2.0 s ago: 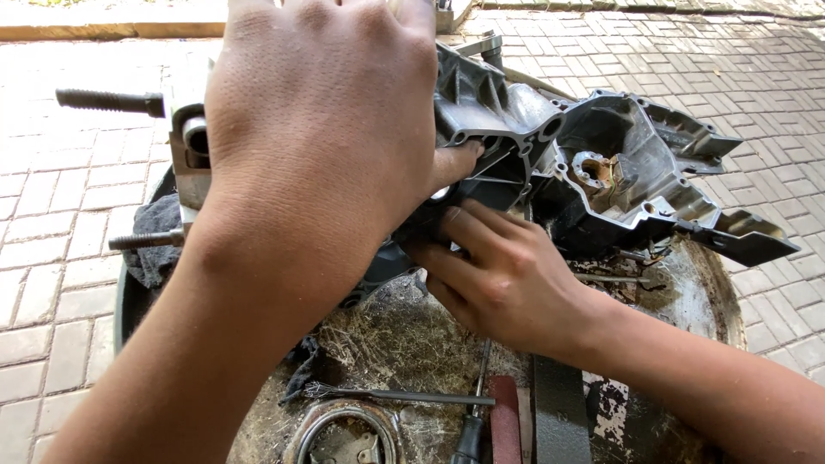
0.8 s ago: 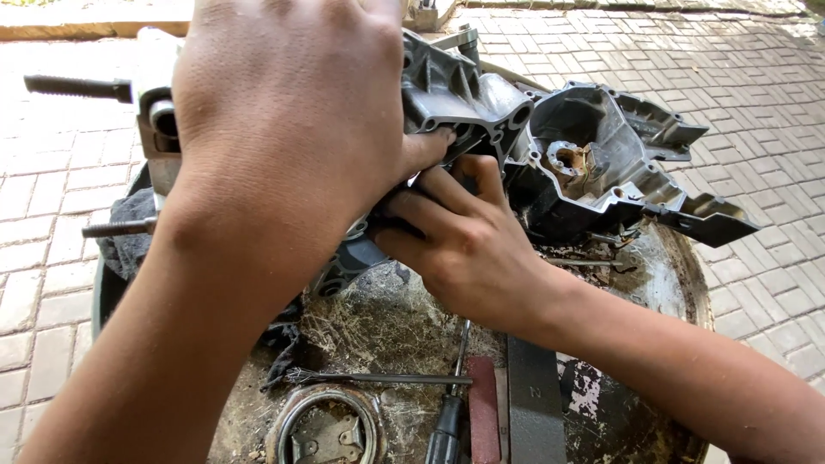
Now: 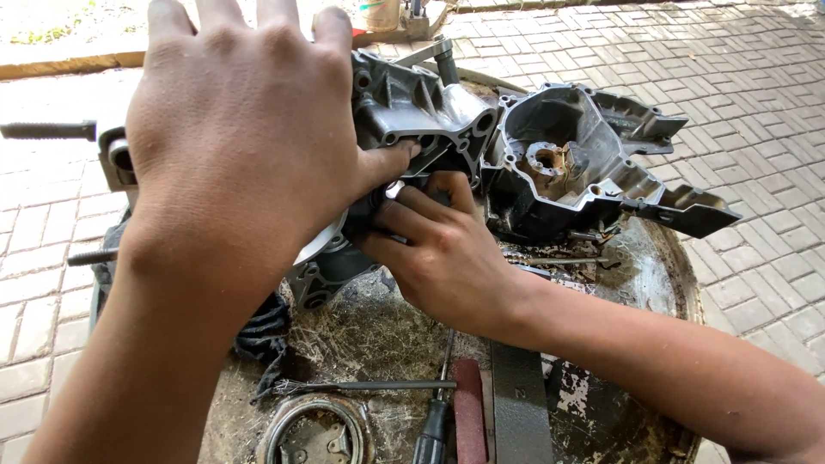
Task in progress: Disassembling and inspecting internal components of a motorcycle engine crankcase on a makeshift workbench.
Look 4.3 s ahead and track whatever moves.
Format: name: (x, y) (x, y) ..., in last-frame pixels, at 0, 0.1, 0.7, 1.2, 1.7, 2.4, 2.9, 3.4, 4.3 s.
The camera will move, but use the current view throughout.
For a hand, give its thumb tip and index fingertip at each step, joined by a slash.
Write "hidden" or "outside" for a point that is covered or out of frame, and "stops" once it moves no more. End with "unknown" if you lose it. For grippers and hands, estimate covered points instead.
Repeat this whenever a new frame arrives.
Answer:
left hand: (417, 156)/(317, 41) (415, 157)/(320, 37) (416, 154)/(312, 75) (418, 157)/(316, 56) (414, 154)/(319, 67) (417, 159)/(323, 19) (414, 158)/(301, 50) (420, 162)/(324, 25) (419, 164)/(329, 29)
right hand: (379, 240)/(357, 246) (383, 239)/(358, 245) (363, 246)/(364, 255) (371, 249)/(356, 246) (360, 242)/(355, 246) (362, 249)/(362, 249) stops

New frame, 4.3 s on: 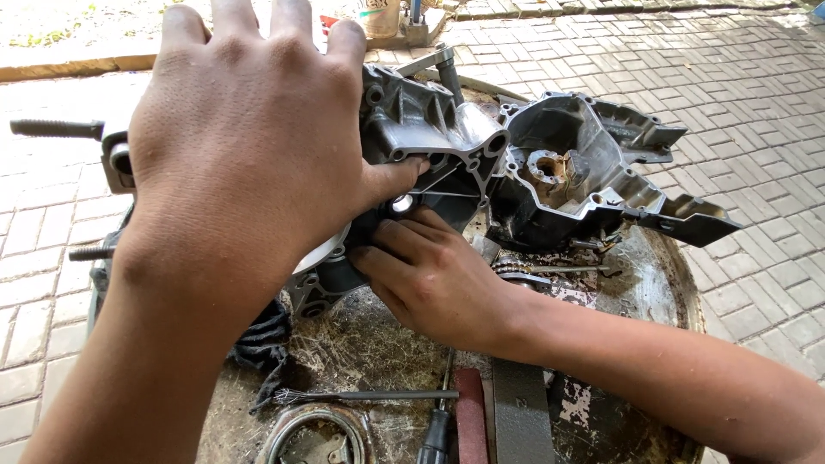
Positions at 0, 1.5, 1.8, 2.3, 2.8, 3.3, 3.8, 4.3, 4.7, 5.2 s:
silver crankcase half: (367, 187) (368, 185) (370, 185) (369, 184) (370, 183) (368, 185) (368, 185) (369, 187) (363, 193) (401, 222)
left hand: (423, 172)/(335, 38) (425, 173)/(339, 32) (425, 171)/(340, 33) (425, 175)/(334, 38) (423, 170)/(335, 34) (426, 173)/(340, 32) (426, 176)/(345, 28) (421, 170)/(344, 26) (424, 176)/(348, 30) (472, 116)/(388, 116)
right hand: (364, 262)/(359, 264) (367, 266)/(362, 268) (367, 267)/(359, 264) (367, 261)/(360, 264) (367, 258)/(360, 261) (369, 260)/(365, 264) (367, 259)/(369, 266) (367, 257)/(371, 259) (372, 265)/(376, 271) (599, 158)/(602, 144)

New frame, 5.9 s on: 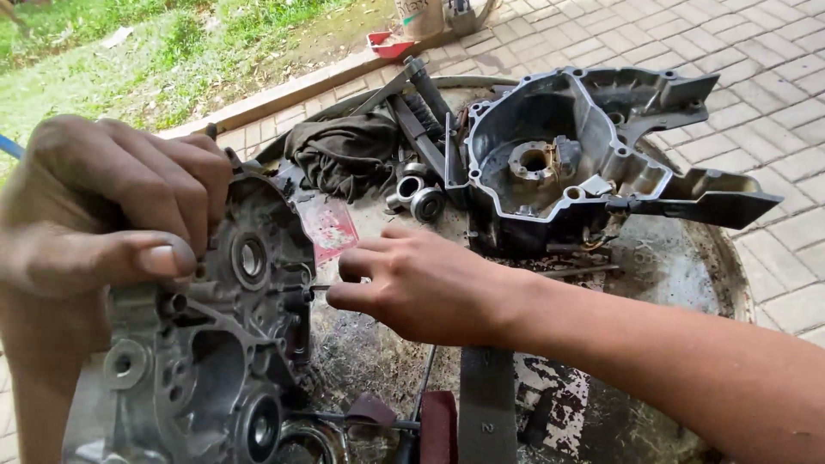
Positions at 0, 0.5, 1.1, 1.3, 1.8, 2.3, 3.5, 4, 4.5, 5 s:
silver crankcase half: (206, 329) (209, 325) (212, 327) (198, 323) (197, 331) (187, 338) (150, 360) (146, 361) (151, 383) (208, 329)
flat metal scraper blade: (327, 287) (322, 320) hidden hidden hidden hidden (313, 317) (329, 316) (347, 312) (357, 286)
left hand: (180, 271)/(181, 281) (191, 255)/(183, 271) (211, 249)/(183, 269) (183, 253)/(169, 278) (199, 267)/(169, 283) (202, 262)/(169, 293) (217, 255)/(170, 283) (222, 243)/(152, 268) (219, 223)/(218, 240) (213, 131)/(167, 196)
right hand: (363, 292)/(334, 298) (346, 341)/(322, 333) (343, 338)/(331, 328) (346, 322)/(335, 317) (339, 331)/(328, 318) (335, 331)/(322, 318) (333, 323)/(313, 307) (345, 307)/(315, 305) (360, 328)/(363, 313) (377, 283)/(375, 287)

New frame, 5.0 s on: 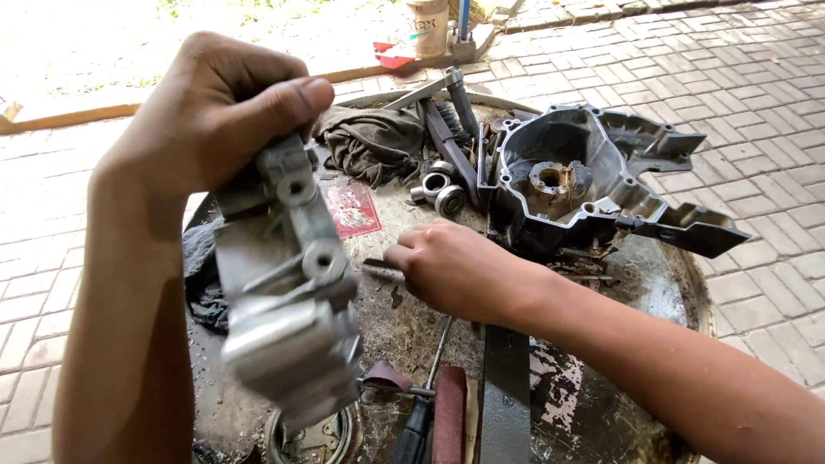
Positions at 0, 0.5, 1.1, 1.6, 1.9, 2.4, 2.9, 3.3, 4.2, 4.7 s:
silver crankcase half: (286, 277) (285, 243) (288, 236) (287, 229) (291, 227) (279, 236) (280, 240) (281, 238) (284, 233) (275, 235)
flat metal scraper blade: (384, 269) (385, 292) (402, 262) (403, 266) (411, 302) (386, 328) (378, 300) (392, 275) (362, 360) (370, 270)
left hand: (335, 97)/(272, 147) (293, 60)/(240, 106) (285, 60)/(257, 111) (281, 53)/(237, 105) (271, 52)/(224, 102) (269, 68)/(228, 113) (270, 75)/(213, 114) (274, 77)/(216, 114) (272, 72)/(225, 110) (258, 72)/(226, 112)
right hand: (404, 269)/(400, 273) (415, 290)/(419, 311) (415, 268)/(419, 283) (427, 262)/(413, 284) (414, 301)/(384, 308) (384, 314)/(397, 340) (391, 295)/(389, 316) (405, 272)/(411, 294) (379, 375)/(397, 386) (397, 263)/(368, 285)

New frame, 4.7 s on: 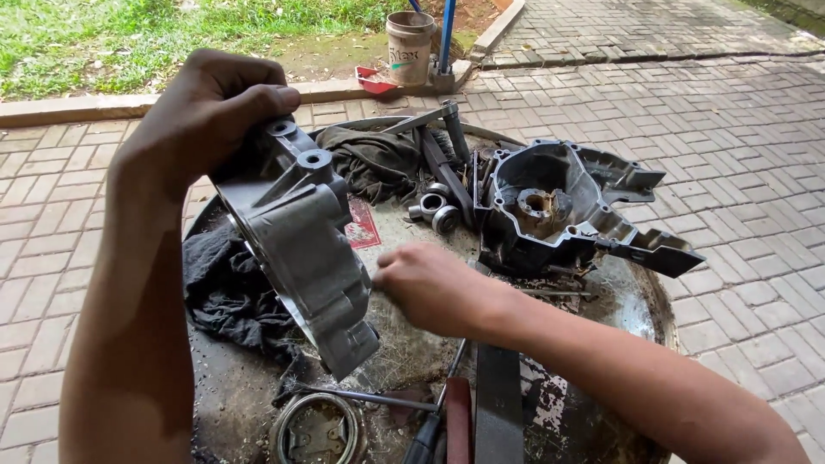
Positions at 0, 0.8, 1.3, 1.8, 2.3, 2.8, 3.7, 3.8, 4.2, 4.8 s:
silver crankcase half: (299, 245) (279, 244) (310, 234) (312, 217) (292, 205) (299, 209) stops
flat metal scraper blade: (375, 284) (415, 261) (444, 245) (457, 196) (462, 177) (458, 184) (455, 215) (452, 213) (436, 194) (485, 188)
left hand: (299, 98)/(266, 131) (272, 92)/(242, 127) (319, 93)/(241, 139) (322, 137)/(266, 145) (274, 120)/(222, 129) (292, 124)/(240, 146) (292, 121)/(244, 148) (292, 121)/(245, 149) (296, 123)/(248, 151) (279, 130)/(258, 143)
right hand: (402, 278)/(372, 298) (362, 357)/(388, 373) (453, 261)/(464, 270) (467, 215)/(475, 219) (465, 193)/(462, 181) (451, 200)/(473, 198) (448, 216)/(467, 223) (447, 217)/(459, 218) (437, 222)/(445, 223) (471, 197)/(462, 199)

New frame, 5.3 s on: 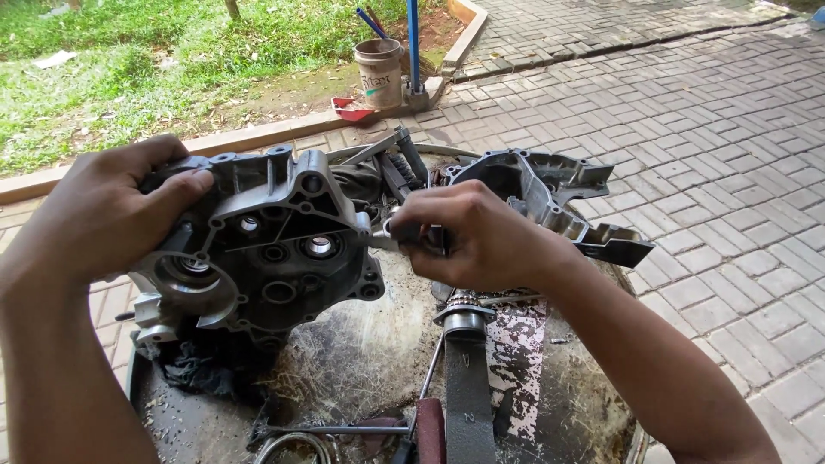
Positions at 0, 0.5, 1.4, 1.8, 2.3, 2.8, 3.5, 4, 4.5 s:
flat metal scraper blade: (392, 241) (396, 229) (381, 219) (380, 234) (405, 271) (397, 212) (411, 212) (407, 230) (407, 233)
left hand: (208, 176)/(199, 195) (204, 177)/(196, 189) (224, 189)/(207, 192) stops
right hand: (410, 258)/(398, 253) (402, 246)/(391, 239) (390, 237)/(387, 226) (388, 250)/(379, 245) (411, 279)/(409, 286) (400, 230)/(402, 221) (427, 221)/(409, 211) (432, 229)/(409, 226) (422, 249)/(415, 253)

